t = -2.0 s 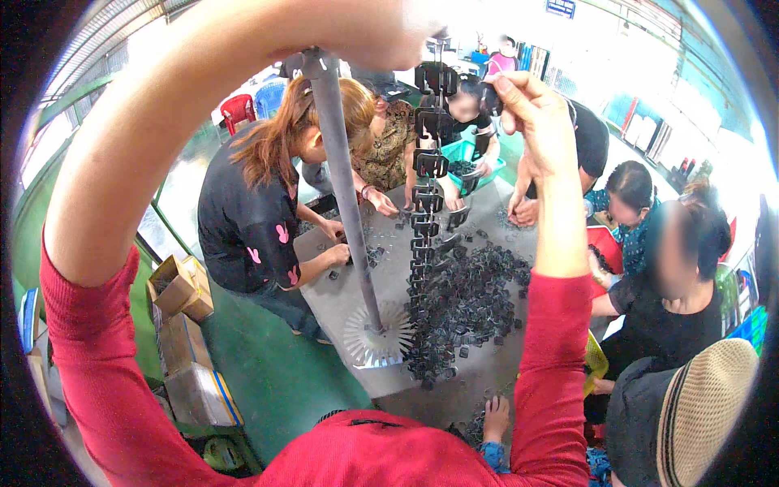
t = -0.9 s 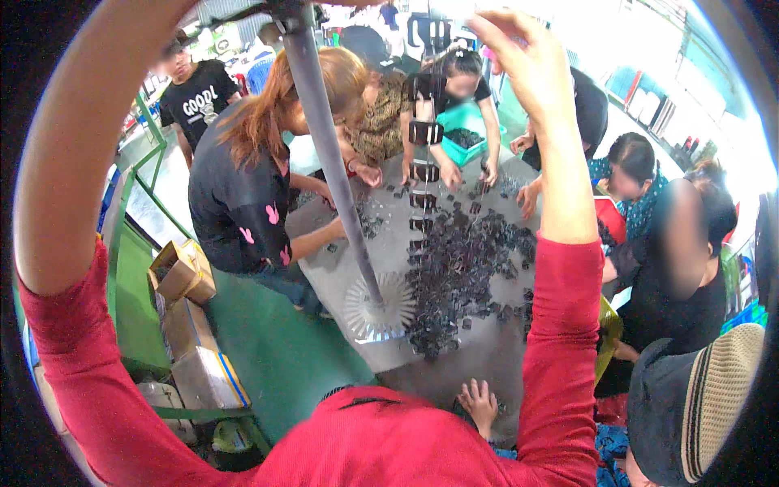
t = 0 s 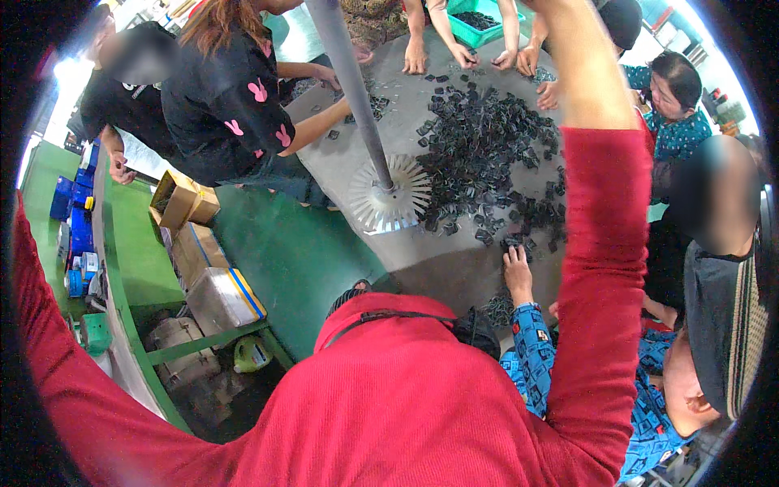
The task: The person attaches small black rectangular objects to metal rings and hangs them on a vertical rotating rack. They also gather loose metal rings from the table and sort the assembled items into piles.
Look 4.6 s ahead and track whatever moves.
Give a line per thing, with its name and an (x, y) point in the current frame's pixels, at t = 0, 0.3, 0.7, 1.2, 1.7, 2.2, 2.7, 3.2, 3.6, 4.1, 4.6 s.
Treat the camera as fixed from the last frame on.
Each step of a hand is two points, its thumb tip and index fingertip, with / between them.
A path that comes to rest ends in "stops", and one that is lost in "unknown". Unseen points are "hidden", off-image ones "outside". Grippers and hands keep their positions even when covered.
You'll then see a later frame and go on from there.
grey metal pole rack with spoked disc: (338, 73) (350, 82) (200, 143) (91, 248) (111, 197) (119, 145) hidden hidden hidden hidden hidden
heap of black buckles and rings: (477, 146) (477, 146) (477, 146) (477, 146) (477, 146) (477, 146) (477, 146) (477, 146) (484, 88) (504, 101) (493, 133)

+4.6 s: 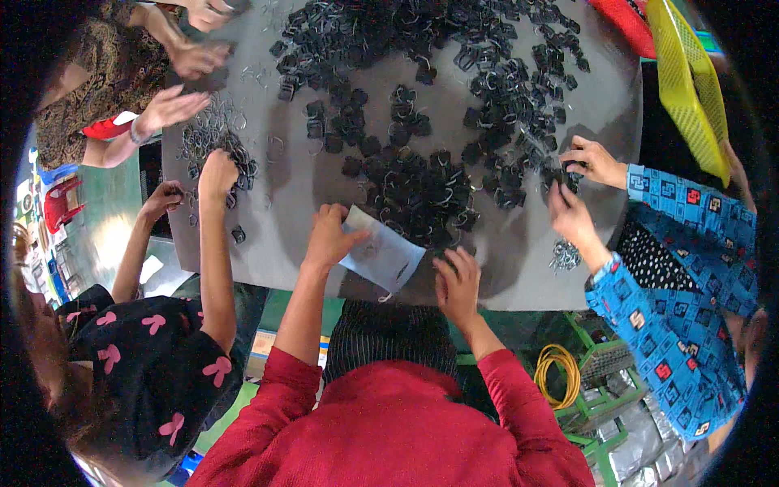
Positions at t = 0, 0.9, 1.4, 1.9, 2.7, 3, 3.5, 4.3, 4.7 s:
light blue pouch: (382, 252) (375, 290) (390, 259) stops
handful of black buckles: hidden hidden (427, 125) (440, 122) (473, 112) (412, 105) (460, 144) (423, 165) (393, 106)
handful of black buckles: hidden hidden (350, 181) (326, 133) (355, 97) (356, 95) (333, 126) (346, 139) (335, 125)
left hand: (365, 228)/(344, 205) (348, 269)/(342, 259) (357, 188)/(347, 175) (320, 128)/(326, 120) (376, 90)/(368, 90) (373, 87)/(365, 88) (350, 113)/(346, 124) (360, 137)/(344, 134) (351, 123)/(333, 115)
right hand: (440, 274)/(438, 257) (406, 209)/(396, 199) (423, 136)/(439, 113) (430, 129)/(432, 121) (461, 105)/(466, 100) (403, 105)/(411, 100) (449, 143)/(454, 139) (422, 165)/(428, 158) (380, 108)/(391, 99)

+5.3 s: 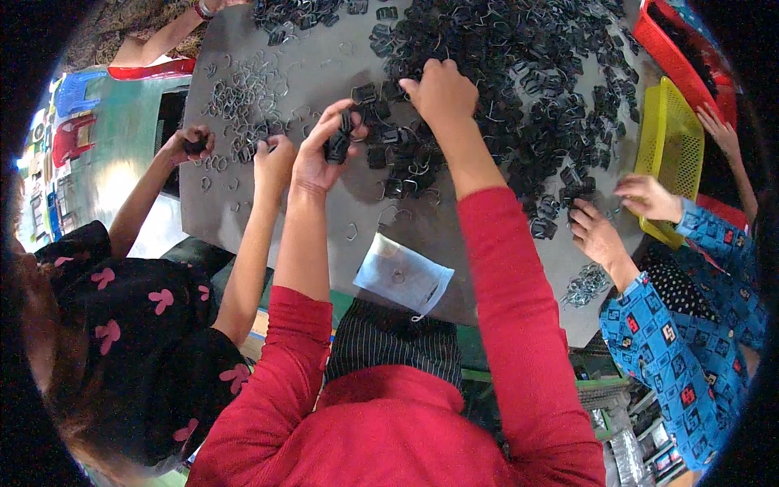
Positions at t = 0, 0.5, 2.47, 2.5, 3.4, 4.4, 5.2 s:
handful of black buckles: (432, 83) (472, 137) (457, 153) (459, 155) (471, 143) (483, 157) (431, 127)
handful of black buckles: (340, 136) (362, 97) (362, 134) (363, 138) (393, 122) (375, 127) (353, 141)
left hand: (337, 115)/(348, 107) (374, 99)/(359, 86) (377, 133)/(372, 138) (374, 133)/(371, 138) (398, 129)/(388, 114) (388, 135)/(370, 123) (361, 141)/(346, 137)
right hand: (412, 85)/(426, 82) (451, 137)/(457, 143) (437, 159)/(449, 156) (439, 159)/(449, 157) (470, 114)/(455, 124) (473, 142)/(467, 138) (415, 136)/(426, 127)

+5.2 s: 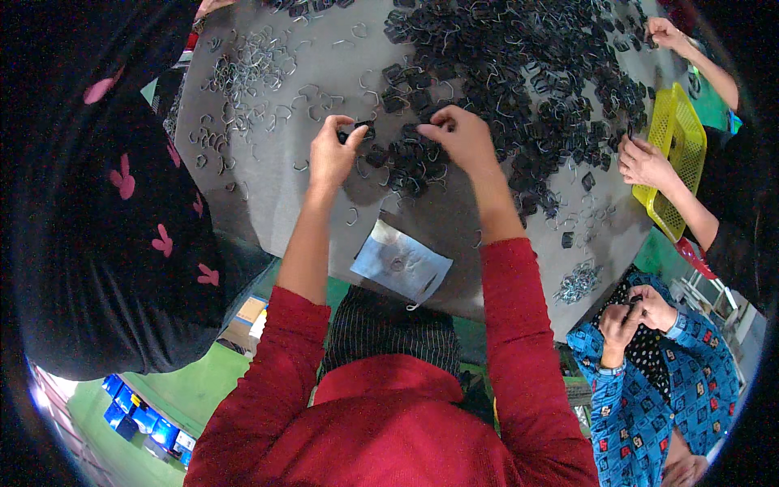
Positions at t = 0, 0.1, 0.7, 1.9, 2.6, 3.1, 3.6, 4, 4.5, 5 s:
handful of black buckles: (443, 127) (422, 131) (425, 100) (513, 219) (676, 214) (686, 203) hidden hidden hidden hidden
handful of black buckles: (355, 131) (365, 133) (345, 155) (511, 218) (676, 214) (686, 203) hidden hidden hidden hidden
pile of metal rings: (577, 281) (577, 281) (577, 281) (577, 281) (577, 281) (577, 281) (577, 281) (565, 295) (523, 282) (523, 282)
left hand: (365, 130)/(349, 125) (374, 133)/(354, 126) (344, 140)/(362, 121) (517, 217)/(535, 200) (519, 202)/(528, 178) (490, 225)/(505, 208) (519, 242)/(542, 230) (426, 241)/(438, 230) (427, 251)/(434, 239) (421, 239)/(411, 239)
right hand: (424, 133)/(437, 122) (407, 135)/(426, 123) (411, 110)/(416, 94) (526, 188)/(519, 172) (680, 218)/(686, 210) (655, 215)/(665, 217) (575, 306)/(588, 301) (547, 251)/(550, 231) (576, 281)/(583, 273) (575, 236)/(588, 219)

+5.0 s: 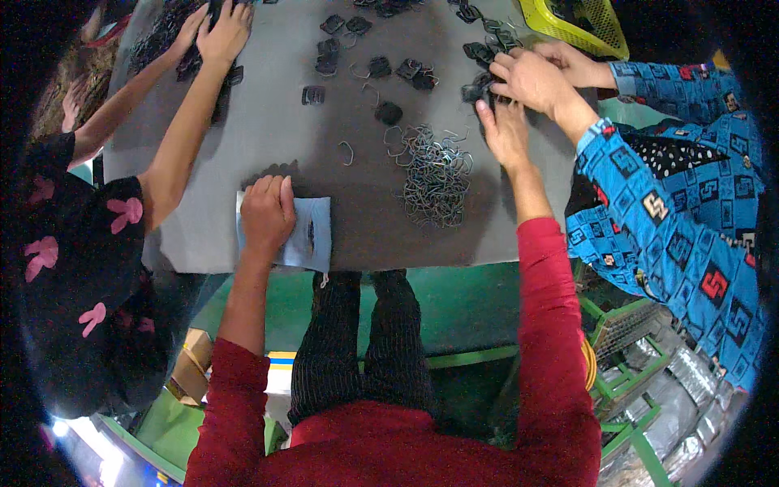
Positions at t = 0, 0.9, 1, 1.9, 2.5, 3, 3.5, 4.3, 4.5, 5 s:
light blue pouch: (286, 230) (294, 292) (294, 298) (281, 326) (262, 309) (327, 250) stops
pile of metal rings: (435, 174) (418, 176) (383, 176) (245, 174) (227, 189) (234, 157) stops
small stack of black buckles: hidden hidden hidden hidden hidden (391, 105) (389, 96) (414, 47) (393, 79) (329, 99)
few black buckles: hidden hidden hidden hidden hidden hidden (330, 52) (340, 29) (340, 31) (283, 83)
left hand: (287, 182)/(282, 190) (277, 249)/(279, 259) (275, 254)/(277, 263) (260, 288)/(263, 294) (254, 263)/(255, 272) (349, 197)/(339, 197) (326, 61)/(329, 46) (342, 21)/(324, 23) (334, 29)/(327, 32) (280, 85)/(270, 90)
right hand: (480, 103)/(491, 84) (412, 151)/(430, 121) (383, 157)/(396, 126) (265, 210)/(278, 159) (239, 188)/(229, 162) (376, 108)/(399, 92) (392, 87)/(387, 81) (390, 47)/(396, 38) (382, 84)/(404, 72) (327, 105)/(341, 88)

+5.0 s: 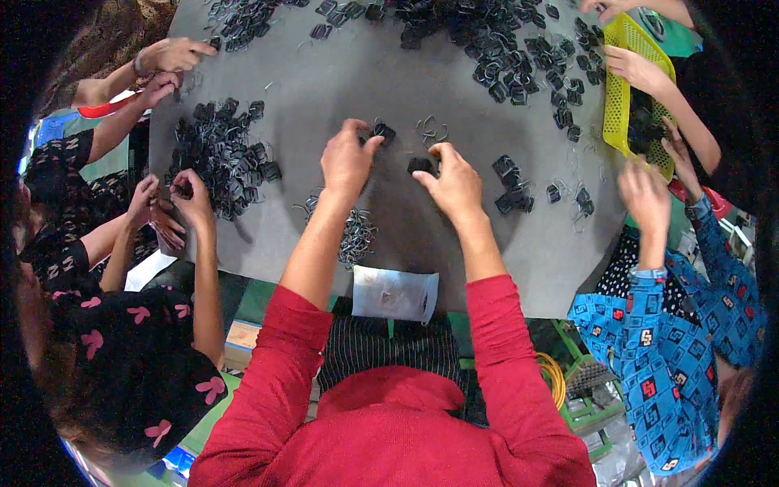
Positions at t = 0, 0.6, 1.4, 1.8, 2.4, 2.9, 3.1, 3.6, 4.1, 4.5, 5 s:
small stack of black buckles: (422, 167) (445, 178) (442, 172) (585, 148) hidden hidden hidden hidden hidden hidden hidden
few black buckles: (379, 133) (374, 152) (440, 171) (585, 148) hidden hidden hidden hidden hidden hidden hidden
clump of black buckles and rings: hidden hidden hidden hidden (454, 4) (436, 3) (393, 29) (405, 78) stops
few black buckles: hidden hidden hidden hidden hidden hidden hidden (476, 99) (492, 116) (463, 107) (484, 111)
few black buckles: hidden hidden hidden hidden hidden hidden hidden (370, 79) (394, 110) (424, 110) (327, 123)
left hand: (376, 136)/(362, 134) (370, 145)/(360, 154) (440, 179)/(444, 161) (502, 161)/(518, 133) (416, 96)/(412, 77) (422, 9)/(402, 2) (382, 24)/(378, 23) (383, 81)/(373, 70) (403, 104)/(404, 105) (424, 106)/(427, 99) (337, 121)/(317, 122)
right hand: (420, 173)/(435, 158) (453, 159)/(440, 153) (454, 142)/(426, 137) (605, 144)/(603, 131) (615, 99)/(631, 99) (433, 19)/(471, 10) (384, 50)/(405, 19) (463, 101)/(475, 104) (484, 105)/(489, 112) (456, 108)/(465, 100) (485, 112)/(485, 111)

